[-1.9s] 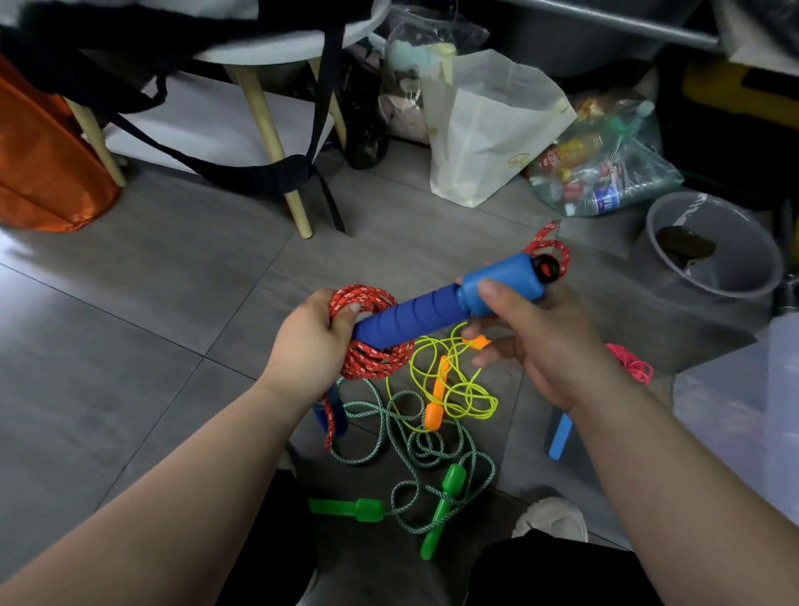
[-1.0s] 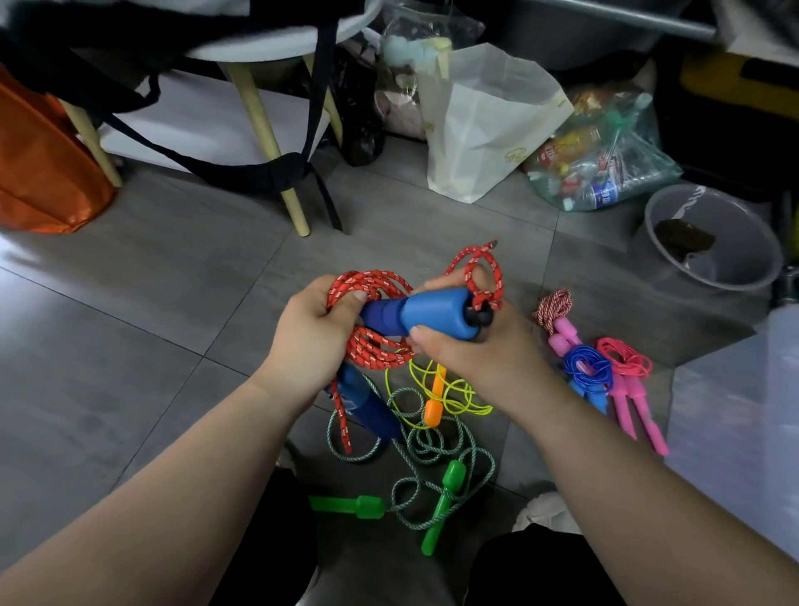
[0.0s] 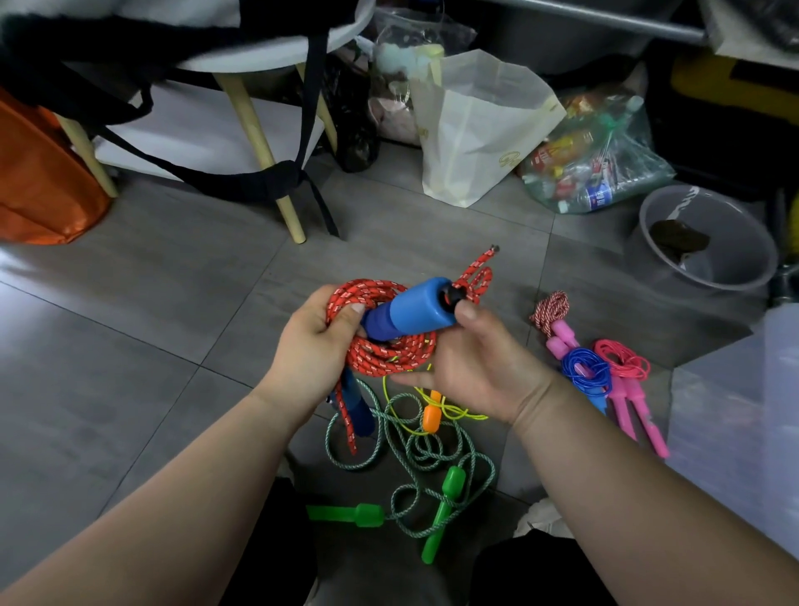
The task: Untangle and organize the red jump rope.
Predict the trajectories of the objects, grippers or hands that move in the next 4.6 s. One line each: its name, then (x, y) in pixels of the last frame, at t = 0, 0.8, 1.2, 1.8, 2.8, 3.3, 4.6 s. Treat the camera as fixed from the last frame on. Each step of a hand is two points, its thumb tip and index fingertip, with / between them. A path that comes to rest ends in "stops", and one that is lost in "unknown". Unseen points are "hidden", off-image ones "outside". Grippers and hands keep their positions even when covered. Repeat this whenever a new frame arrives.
red jump rope with blue foam handles: (381, 329) (388, 329) (384, 336) (383, 330) (349, 310) (346, 318) (361, 331)
left hand: (358, 293)/(370, 297) (358, 298)/(369, 302) (358, 297)/(367, 306) (362, 288)/(371, 298) (312, 268)/(324, 276) (310, 276)/(321, 282) (335, 297)/(336, 316)
right hand: (460, 315)/(383, 296) (411, 292)/(388, 293) (390, 335)/(395, 299) (437, 314)/(433, 309) (441, 372)/(462, 394) (495, 416)/(505, 418) (519, 246)/(516, 278)

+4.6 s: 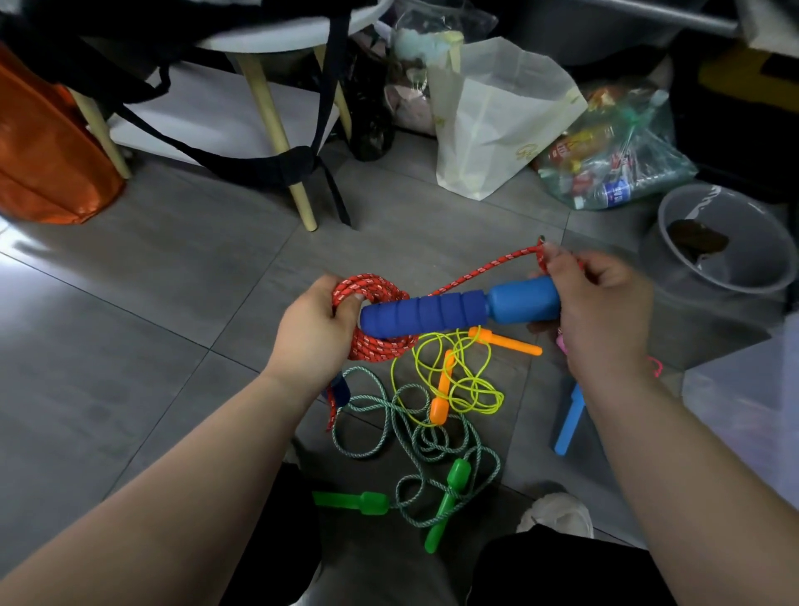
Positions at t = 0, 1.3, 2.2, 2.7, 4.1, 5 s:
red jump rope with blue foam handles: (378, 319) (420, 336) (415, 338) (402, 328) (376, 311) (380, 307)
left hand: (351, 284)/(353, 303) (409, 300)/(421, 301) (394, 280)/(407, 297) (376, 271)/(390, 279) (336, 269)/(349, 274) (344, 276)/(358, 286)
right hand: (544, 238)/(539, 271) (422, 295)/(410, 297) (452, 321)/(446, 310) (423, 352)/(434, 378) (535, 258)/(516, 285) (538, 260)/(545, 271)

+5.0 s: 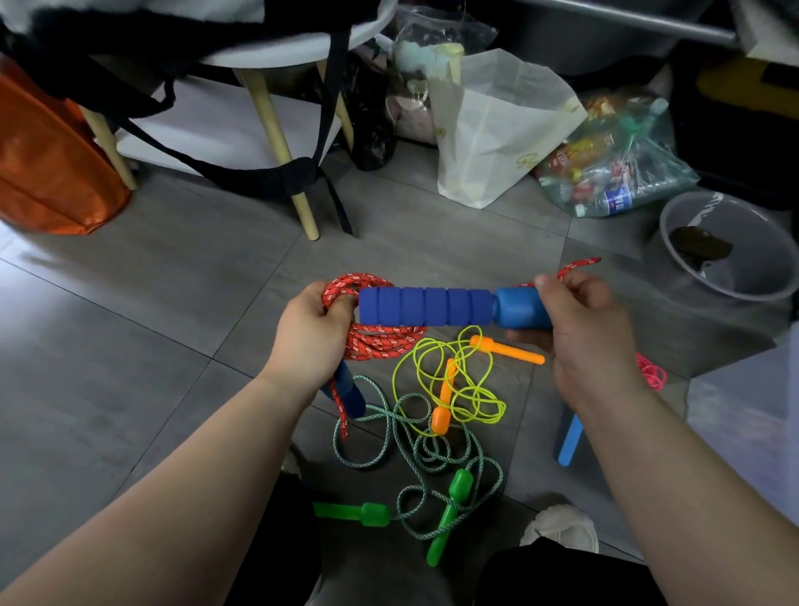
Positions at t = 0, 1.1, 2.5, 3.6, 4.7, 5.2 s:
red jump rope with blue foam handles: (378, 319) (380, 329) (414, 335) (397, 334) (349, 305) (403, 322)
left hand: (342, 288)/(356, 297) (362, 297)/(366, 314) (392, 294)/(409, 292) (365, 275)/(382, 284) (310, 272)/(319, 283) (389, 300)/(397, 301)
right hand: (535, 271)/(542, 282) (504, 316)/(511, 296) (394, 366)/(388, 342) (426, 355)/(431, 380) (476, 303)/(444, 342) (489, 276)/(480, 287)

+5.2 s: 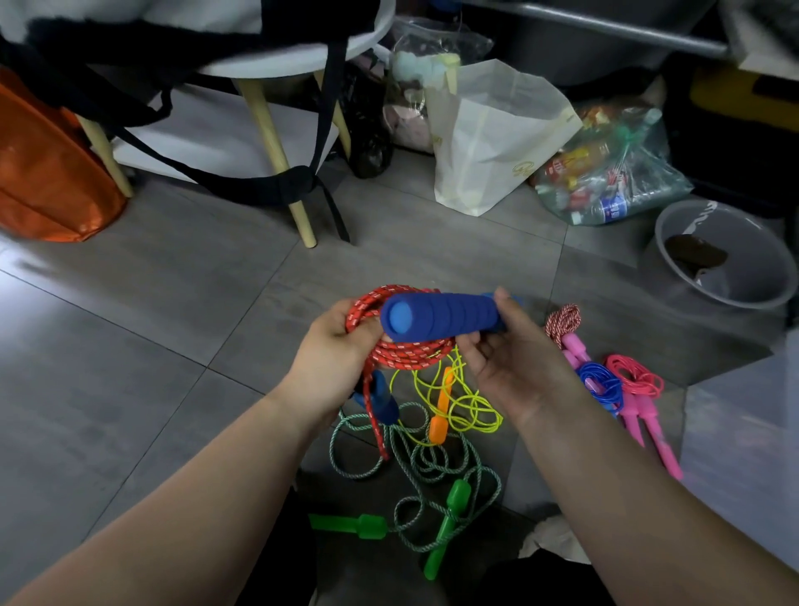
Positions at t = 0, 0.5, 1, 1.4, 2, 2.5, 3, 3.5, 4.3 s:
red jump rope with blue foam handles: (399, 334) (414, 336) (407, 331) (399, 332) (415, 341) (428, 346) (445, 340) (483, 352) (592, 388)
left hand: (386, 311)/(394, 312) (413, 321)/(428, 317) (393, 309)/(405, 333) (379, 289)/(384, 299) (411, 303)/(408, 307) (420, 329)/(424, 320) (444, 349)/(446, 355) (513, 386)/(510, 345) (603, 388)/(612, 393)
right hand: (487, 287)/(477, 298) (496, 283)/(487, 296) (495, 283)/(483, 290) (431, 369)/(416, 339) (411, 324)/(401, 314) (439, 305)/(437, 314) (462, 295)/(461, 302) (496, 318)/(499, 326) (588, 439)/(582, 425)

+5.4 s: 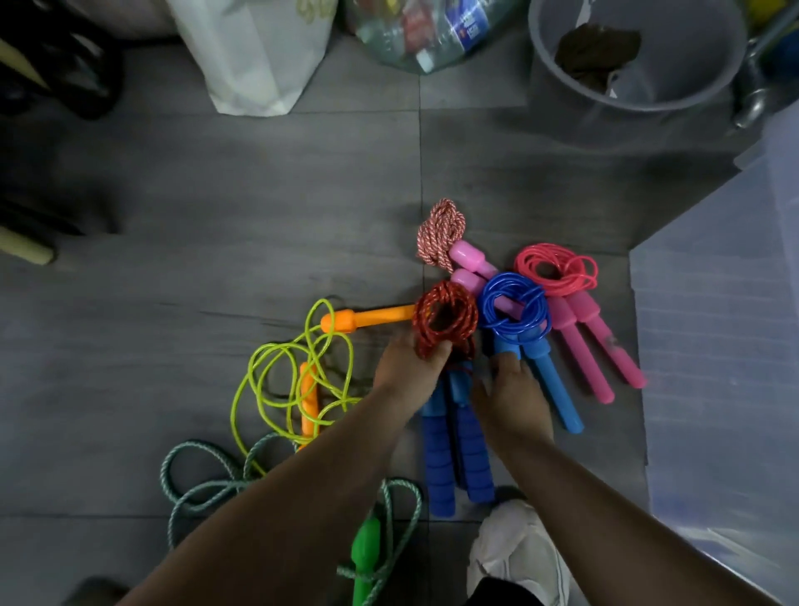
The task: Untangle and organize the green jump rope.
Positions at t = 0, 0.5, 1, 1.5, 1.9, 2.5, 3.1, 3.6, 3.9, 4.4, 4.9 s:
green jump rope with green handles: (231, 487) (231, 487) (231, 487) (231, 487) (231, 487) (164, 587) hidden hidden hidden hidden hidden
yellow jump rope with orange handles: (306, 377) (306, 377) (308, 372) (263, 352) (266, 356) (277, 357) stops
left hand: (444, 338)/(428, 332) (304, 470)/(282, 435) (271, 448)/(265, 444) (169, 428)/(180, 426) (185, 450)/(177, 455) (115, 536)/(117, 567) unknown
right hand: (475, 372)/(489, 361) (358, 353)/(342, 308) (353, 314)/(359, 300) (303, 323)/(306, 298) (341, 491)/(362, 460) (204, 492)/(191, 529) unknown

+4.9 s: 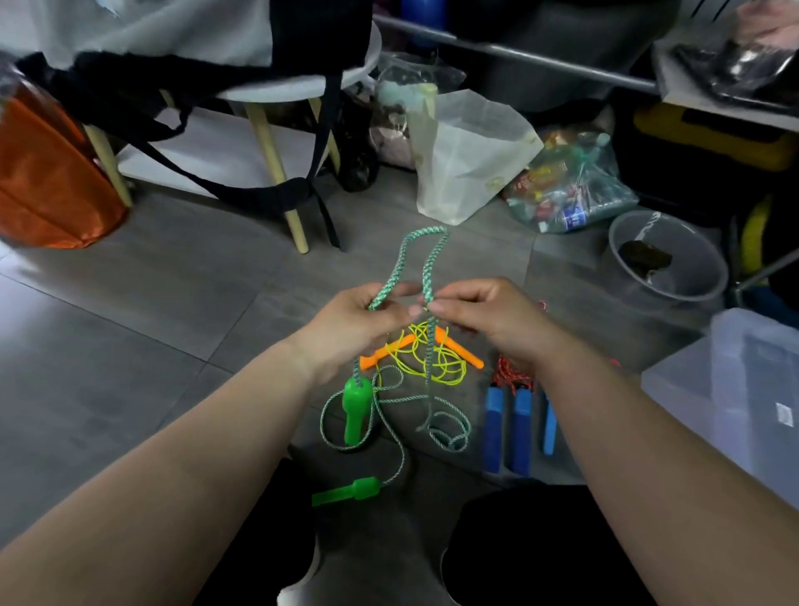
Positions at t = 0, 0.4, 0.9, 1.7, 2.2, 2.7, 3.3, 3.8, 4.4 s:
green jump rope with green handles: (393, 397) (382, 381) (381, 375) (430, 384) (583, 374) (494, 485) (508, 218) (425, 414) (356, 423)
left hand: (418, 307)/(427, 291) (361, 311)/(366, 318) (354, 346)/(356, 352) (344, 358)/(345, 374) (545, 98)/(542, 108) unknown
right hand: (424, 307)/(422, 303) (464, 361)/(461, 362) (454, 442)/(447, 435) (485, 269)/(487, 285) (581, 164)/(546, 133) (584, 289)/(523, 200) outside/(767, 190) (508, 258)/(507, 290) (436, 333)/(434, 278)

